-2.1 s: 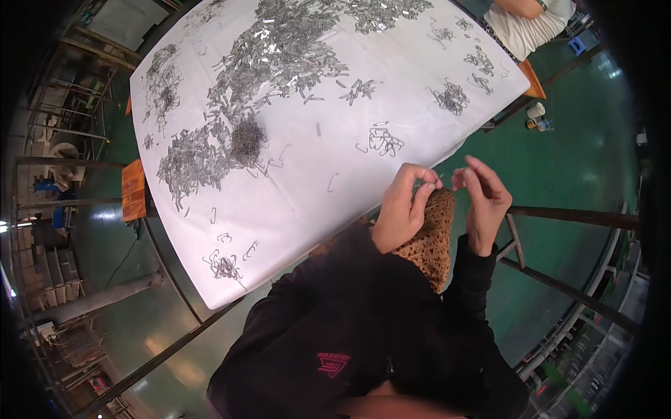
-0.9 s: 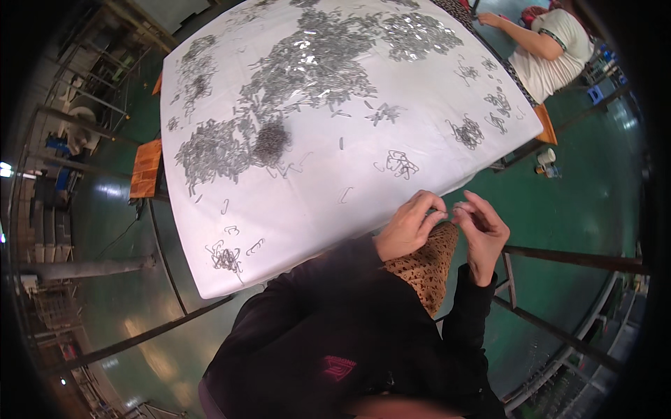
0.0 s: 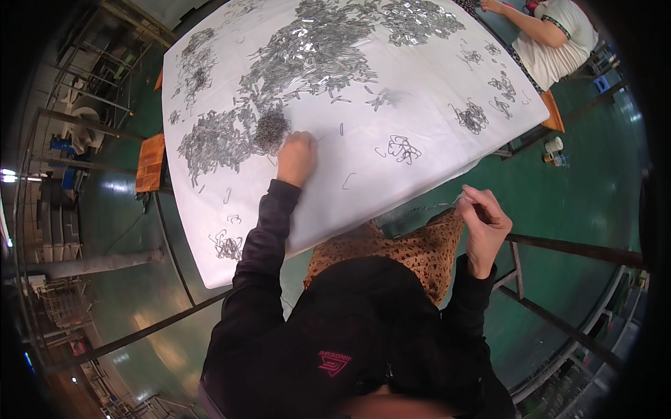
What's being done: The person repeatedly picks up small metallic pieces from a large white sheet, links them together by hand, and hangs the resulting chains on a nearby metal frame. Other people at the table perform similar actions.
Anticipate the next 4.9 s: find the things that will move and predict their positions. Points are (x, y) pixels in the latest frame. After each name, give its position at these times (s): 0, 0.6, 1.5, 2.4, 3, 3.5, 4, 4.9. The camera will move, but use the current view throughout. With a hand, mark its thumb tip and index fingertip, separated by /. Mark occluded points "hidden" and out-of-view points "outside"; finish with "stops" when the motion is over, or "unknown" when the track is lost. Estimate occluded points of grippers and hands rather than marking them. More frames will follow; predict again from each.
chain of metal clips and hooks: (438, 205) (455, 194) (449, 209) (451, 187) (448, 182) (429, 192) (438, 197) (518, 181)
left hand: (314, 142)/(312, 140) (451, 196)/(454, 188) (442, 209)/(442, 205) (447, 190)/(446, 182) (440, 190)/(439, 181) (284, 157)/(280, 157) (338, 121)/(339, 120) (524, 163)/(520, 159)
right hand: (462, 202)/(467, 185) (460, 199)/(464, 187) (415, 99)/(409, 94) (462, 177)/(462, 164) (462, 180)/(469, 167) (460, 187)/(464, 175) (466, 182)/(469, 168) (520, 190)/(526, 178)

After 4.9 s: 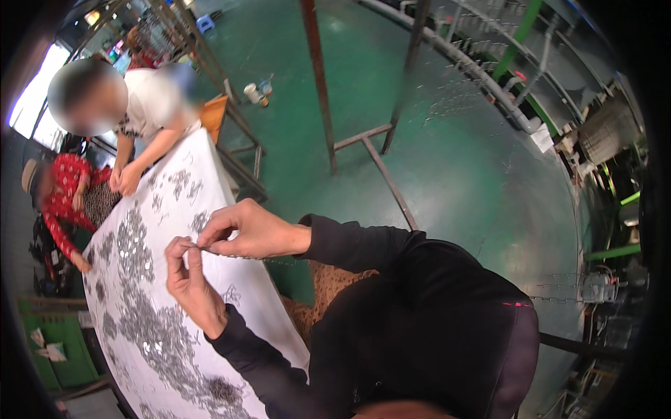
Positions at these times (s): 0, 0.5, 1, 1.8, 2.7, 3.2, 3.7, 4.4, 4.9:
chain of metal clips and hooks: (208, 249) outside (527, 104) (529, 71) hidden hidden hidden hidden hidden
left hand: (193, 244)/(192, 245) (230, 187)/(235, 180) (269, 248)/(270, 240) (269, 249)/(269, 242) (291, 266)/(282, 269) (249, 375)/(248, 375) (227, 330)/(223, 326) (218, 309)/(216, 307) (216, 324)/(214, 322)

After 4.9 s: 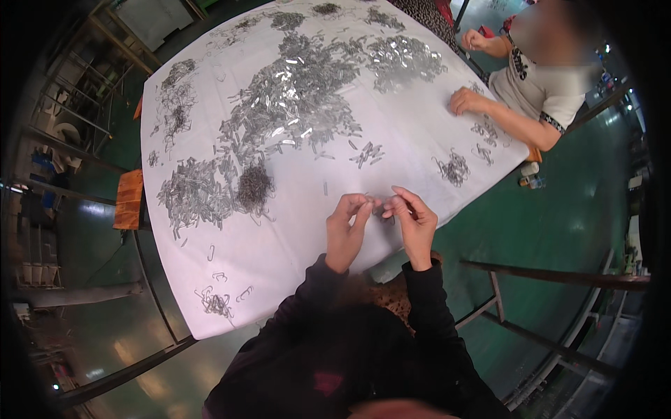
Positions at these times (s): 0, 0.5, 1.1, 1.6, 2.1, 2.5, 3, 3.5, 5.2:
chain of metal clips and hooks: (380, 204) (359, 209) (395, 221) (399, 231) (409, 236) (425, 247) (427, 271) (426, 264) (428, 260)
left hand: (367, 205)/(369, 201) (352, 209)/(351, 207) (389, 232)/(387, 225) (390, 236)/(388, 230) (275, 214)/(275, 208) (283, 213)/(283, 212) (405, 238)/(408, 236) (420, 264)/(419, 261) (417, 264)/(416, 261)
right hand: (396, 201)/(392, 191) (384, 169)/(380, 168) (402, 219)/(402, 207) (409, 225)/(410, 217) (430, 226)/(432, 216) (436, 244)/(440, 235) (434, 267)/(438, 259) (425, 273)/(430, 264) (440, 252)/(439, 244)

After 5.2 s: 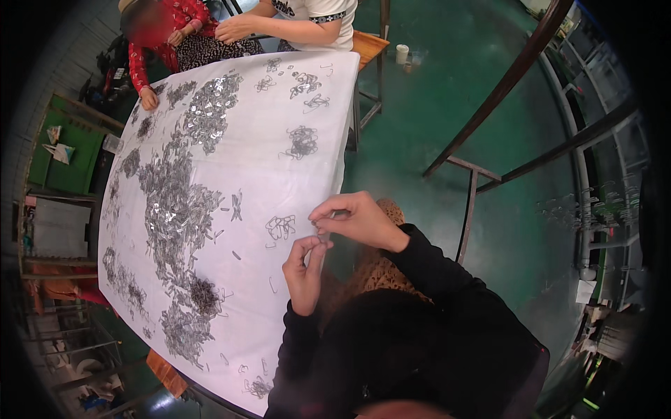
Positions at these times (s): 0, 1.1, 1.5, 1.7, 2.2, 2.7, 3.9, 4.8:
chain of metal clips and hooks: (323, 235) (317, 244) (321, 238) (327, 240) (332, 249) (341, 242) (337, 249) (345, 246)
dark tangle of wire hooks: (204, 295) (204, 295) (203, 289) (215, 283) (210, 281) stops
left hand: (321, 245)/(320, 242) (240, 291)/(237, 286) (219, 287)/(217, 287) (212, 279)/(210, 279) (184, 284)/(181, 284) (221, 267)/(221, 263) (330, 252)/(329, 248) (342, 251)/(340, 247)
right hand: (321, 222)/(314, 217) (326, 240)/(321, 234) (325, 240)/(319, 233) (332, 240)/(326, 233) (351, 241)/(345, 234) (351, 234)/(346, 226) (251, 187)/(238, 187) (274, 173)/(272, 171)

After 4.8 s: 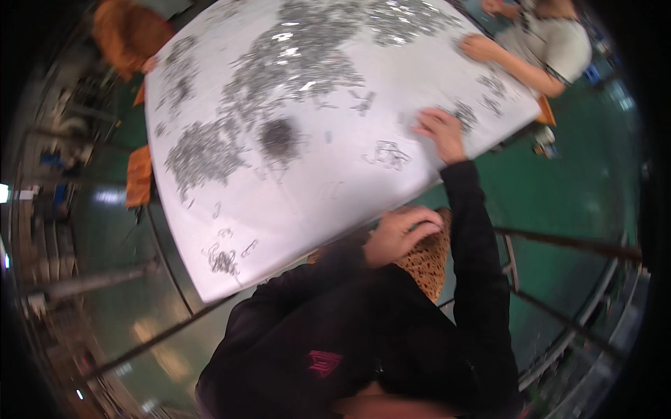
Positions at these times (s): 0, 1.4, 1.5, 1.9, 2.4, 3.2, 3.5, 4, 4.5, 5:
chain of metal clips and hooks: (440, 227) (449, 216) (445, 217) (439, 214) (440, 208) (408, 217) (416, 211) (437, 198) (427, 211) (426, 212)
flat silver metal clip: hidden (400, 117) (400, 117) (400, 117) (400, 117) (406, 110) (448, 170) (442, 194) (441, 204) (451, 211)
left hand: (434, 228)/(435, 223) (293, 174)/(290, 172) (317, 173)/(316, 169) (434, 213)/(436, 208) (428, 205)/(429, 200) (401, 206)/(402, 205) (411, 204)/(412, 202) (430, 202)/(429, 194) (307, 136)/(302, 136) (288, 111)/(288, 110)
right hand: (423, 116)/(420, 113) (461, 211)/(464, 200) (458, 214)/(461, 203) (439, 214)/(443, 204) (456, 196)/(454, 185) (398, 122)/(396, 121) (432, 170)/(428, 161) (451, 196)/(455, 187) (446, 211)/(451, 202) (456, 214)/(461, 205)

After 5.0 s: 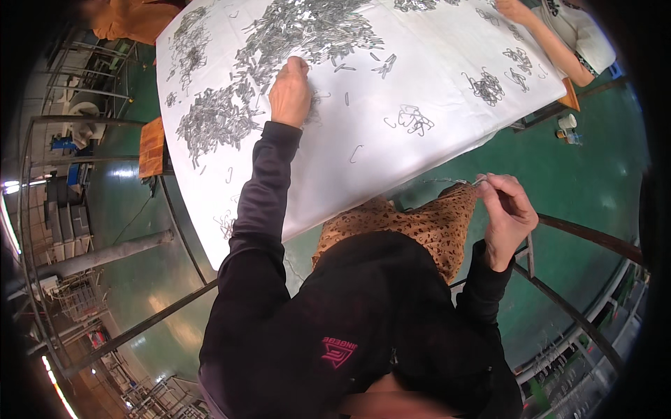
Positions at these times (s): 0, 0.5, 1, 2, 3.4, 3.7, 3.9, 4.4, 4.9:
chain of metal clips and hooks: (451, 181) (465, 187) (449, 172) (448, 186) (448, 181) (456, 189) (460, 178) (477, 168) (455, 173)
dark tangle of wire hooks: (305, 101) (290, 96) stops
flat silver metal clip: (479, 181) (476, 182) (471, 166) hidden hidden hidden hidden hidden hidden
flat silver metal clip: hidden hidden hidden hidden hidden (435, 86) (472, 120) (487, 163) (474, 171)
left hand: (304, 73)/(304, 71) (337, 164)/(335, 157) (313, 122)/(312, 118) (395, 130)/(399, 126) (443, 180)/(443, 176) (448, 185)/(448, 180) (456, 176)/(456, 171) (470, 173)/(468, 167) (293, 136)/(292, 133)
right hand: (483, 186)/(489, 177) (481, 190)/(488, 181) (477, 176)/(484, 166) (465, 186)/(469, 177) (399, 77)/(397, 73) (430, 87)/(425, 76) (472, 130)/(473, 112) (492, 168)/(499, 157) (480, 171)/(485, 160)

